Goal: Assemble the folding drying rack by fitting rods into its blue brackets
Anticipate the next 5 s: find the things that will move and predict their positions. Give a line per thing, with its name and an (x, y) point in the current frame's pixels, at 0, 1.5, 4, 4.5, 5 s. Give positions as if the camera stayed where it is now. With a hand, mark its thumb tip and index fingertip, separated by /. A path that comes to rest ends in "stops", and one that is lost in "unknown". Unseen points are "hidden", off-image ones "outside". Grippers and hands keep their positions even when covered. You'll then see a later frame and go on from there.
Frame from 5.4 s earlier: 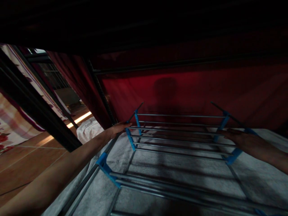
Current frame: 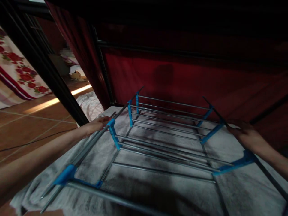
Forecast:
thin grey metal rod: (171, 149) (171, 149) (172, 155) (171, 154) (175, 151)

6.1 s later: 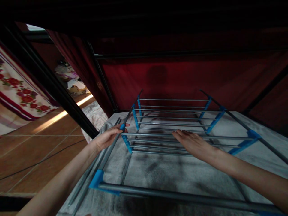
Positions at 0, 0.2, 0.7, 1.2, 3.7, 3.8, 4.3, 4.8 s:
metal drying rack with blue brackets: (173, 143) (172, 141) (166, 142) (165, 138) (163, 136) stops
left hand: (123, 132)/(128, 126) (124, 135)/(128, 126) (127, 135)/(128, 129) (128, 134)/(129, 128) (126, 126)/(129, 125) stops
right hand: (188, 140)/(173, 135) (188, 140)/(173, 136) (188, 140)/(175, 138) (136, 139)/(131, 133) (122, 136)/(126, 134) stops

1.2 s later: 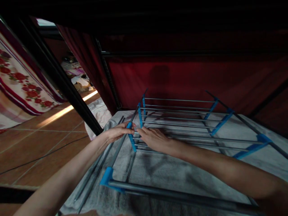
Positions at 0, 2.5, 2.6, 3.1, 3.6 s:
left hand: (135, 132)/(136, 127) (132, 125)/(136, 124) stops
right hand: (143, 137)/(137, 132) (129, 134)/(132, 132) stops

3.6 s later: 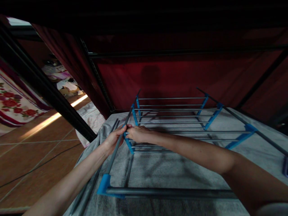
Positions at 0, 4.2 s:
thin grey metal rod: (183, 132) (170, 130)
left hand: (128, 126)/(131, 125) (126, 117)/(130, 122)
right hand: (125, 137)/(127, 135) (243, 123)/(236, 126)

